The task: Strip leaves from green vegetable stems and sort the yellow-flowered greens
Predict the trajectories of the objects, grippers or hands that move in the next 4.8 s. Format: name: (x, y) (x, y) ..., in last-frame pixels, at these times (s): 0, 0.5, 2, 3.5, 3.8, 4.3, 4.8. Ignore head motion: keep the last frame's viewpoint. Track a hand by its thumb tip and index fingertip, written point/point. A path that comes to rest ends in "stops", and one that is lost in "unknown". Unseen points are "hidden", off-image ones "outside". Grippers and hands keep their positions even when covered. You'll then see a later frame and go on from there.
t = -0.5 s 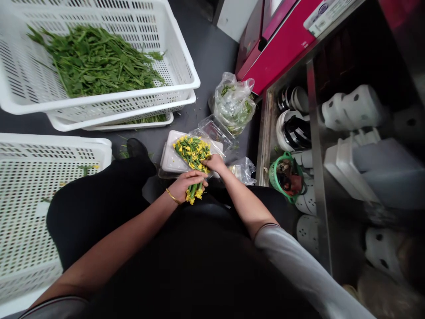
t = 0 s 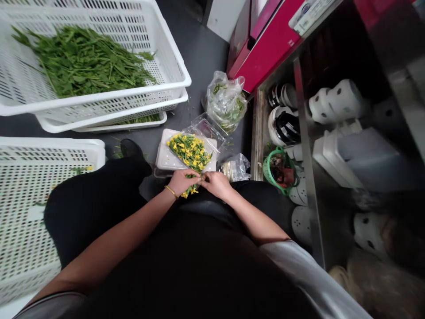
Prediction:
bunch of yellow-flowered greens: (191, 187) (191, 190) (38, 196) stops
small bunch of yellow-flowered greens: hidden hidden (204, 158) (190, 180) (192, 179) (181, 178) (186, 180)
right hand: (198, 182)/(203, 183) (200, 178)/(200, 180) (212, 158)/(212, 160) (198, 175)/(199, 176) (196, 173)/(200, 178) (195, 160)/(197, 160) (196, 179)/(197, 178)

